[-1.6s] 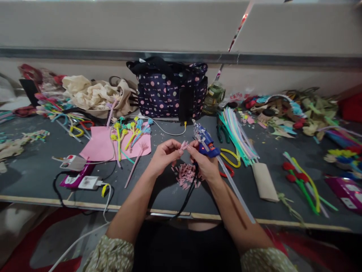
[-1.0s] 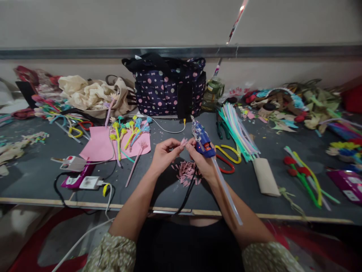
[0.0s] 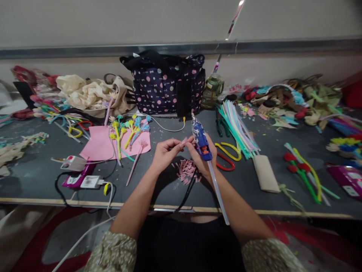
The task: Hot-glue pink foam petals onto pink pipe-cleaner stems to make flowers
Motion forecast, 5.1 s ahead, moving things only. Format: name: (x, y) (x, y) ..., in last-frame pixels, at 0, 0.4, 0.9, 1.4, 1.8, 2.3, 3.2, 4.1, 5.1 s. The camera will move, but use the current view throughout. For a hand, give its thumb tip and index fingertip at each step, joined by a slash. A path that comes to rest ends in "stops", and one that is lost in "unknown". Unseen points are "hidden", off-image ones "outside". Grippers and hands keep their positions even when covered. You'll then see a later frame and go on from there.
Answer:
blue hot glue gun: (201, 140) (209, 137) (207, 137) (205, 139) (204, 138) (196, 146) (192, 149) (190, 150) (203, 139)
pink pipe-cleaner flower with foam petals: (183, 143) (181, 142) (178, 142) (177, 140) (178, 141) (166, 140) (168, 143) (168, 143) (162, 141)
left hand: (184, 145)/(184, 149) (183, 144)/(183, 146) (179, 145)/(179, 144) (179, 143)/(177, 143) (181, 145)/(176, 143) (168, 138)/(164, 136) (170, 140)/(168, 138) (171, 140)/(167, 139) (165, 135)/(161, 135)
right hand: (188, 143)/(191, 142) (190, 142)/(194, 141) (191, 142)/(195, 144) (188, 143)/(190, 143) (189, 142)/(191, 144) (186, 152)/(183, 156) (178, 156)/(184, 161) (176, 159)/(183, 162) (191, 145)/(194, 147)

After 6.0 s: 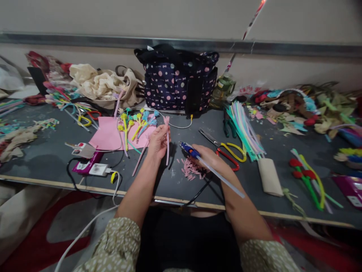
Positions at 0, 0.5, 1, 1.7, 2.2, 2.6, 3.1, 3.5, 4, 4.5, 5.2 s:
blue hot glue gun: (210, 135) (210, 134) (215, 131) (214, 132) (213, 134) (212, 134) (212, 135) (217, 132) (212, 133) (213, 134) (210, 135)
pink pipe-cleaner flower with foam petals: (168, 134) (176, 140) (180, 146) (184, 152) (185, 152) (185, 152) (185, 152) (185, 151) (184, 149) (186, 147) (187, 148)
left hand: (169, 127)/(168, 129) (180, 133)/(177, 135) (187, 141)/(184, 141) (194, 149)/(189, 148) (194, 149)/(190, 148) (194, 149)/(190, 148) (194, 150)/(190, 149) (194, 148)/(189, 147) stops

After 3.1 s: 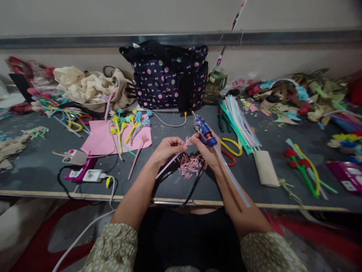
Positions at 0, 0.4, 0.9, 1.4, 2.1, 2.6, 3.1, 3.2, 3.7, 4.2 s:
pink pipe-cleaner flower with foam petals: (179, 151) (179, 150) (178, 149) (180, 146) (180, 147) (177, 145) (178, 143) (179, 143) (181, 145) (181, 147)
left hand: (188, 149)/(184, 148) (187, 146)/(183, 146) (185, 144)/(182, 143) (186, 145)/(184, 144) (187, 146)/(185, 143) (183, 141)/(181, 141) (182, 142)/(180, 140) (182, 143)/(181, 140) (184, 144)/(184, 143) (185, 145)/(185, 147)
right hand: (193, 138)/(196, 138) (195, 135)/(198, 135) (192, 138)/(195, 137) (192, 138)/(195, 136) (192, 139)/(195, 137) (194, 137)/(197, 134) (187, 142)/(191, 135) stops

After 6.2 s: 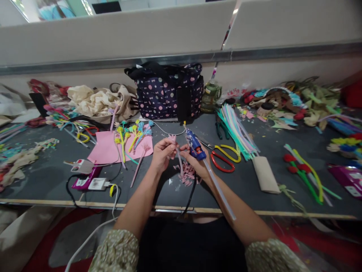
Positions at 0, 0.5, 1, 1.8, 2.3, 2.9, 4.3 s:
blue hot glue gun: (195, 145) (192, 146) (193, 144) (198, 142) (199, 142) stops
pink pipe-cleaner flower with foam petals: (176, 148) (175, 150) (171, 154) (169, 150) (167, 150) (176, 150) (181, 151)
left hand: (175, 146)/(174, 145) (173, 145)/(176, 143) (173, 147)/(173, 148) (171, 143)/(173, 144) (169, 144)/(170, 145) (179, 148)/(179, 151) (186, 152)/(184, 155)
right hand: (181, 153)/(185, 149) (179, 155)/(182, 154) (181, 152)/(183, 151) (186, 148)/(191, 146) (187, 147)/(192, 145) (188, 148)/(192, 146) (188, 146)/(189, 148)

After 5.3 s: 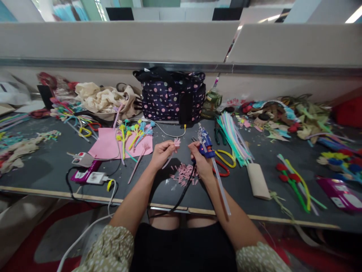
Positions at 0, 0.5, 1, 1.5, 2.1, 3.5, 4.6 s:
blue hot glue gun: (205, 143) (201, 143) (189, 148) (188, 150) (192, 148) stops
pink pipe-cleaner flower with foam petals: (174, 148) (173, 147) (169, 145) (168, 145) stops
left hand: (175, 146)/(177, 151) (176, 145)/(176, 143) (169, 141)/(168, 138) (166, 138)/(165, 140) (167, 140)/(165, 142) (169, 141)/(167, 138) (168, 141)/(169, 139)
right hand: (191, 146)/(193, 147) (188, 147)/(188, 146) (177, 155)/(179, 154) (177, 157)/(180, 158) (183, 149)/(180, 154) (187, 146)/(185, 152) (186, 147)/(183, 154)

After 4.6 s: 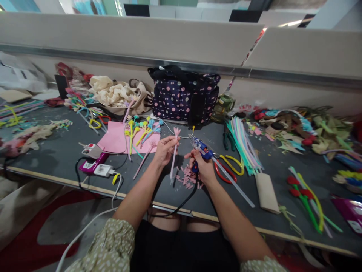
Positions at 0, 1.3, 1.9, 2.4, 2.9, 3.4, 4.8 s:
blue hot glue gun: (203, 150) (208, 147) (204, 150) (200, 153) (198, 153) stops
right hand: (195, 149)/(191, 155) (199, 147)/(197, 152) (195, 151)/(189, 158) (192, 155)/(187, 164) (190, 156)/(189, 165) (189, 156)/(191, 166) (187, 157)/(190, 169)

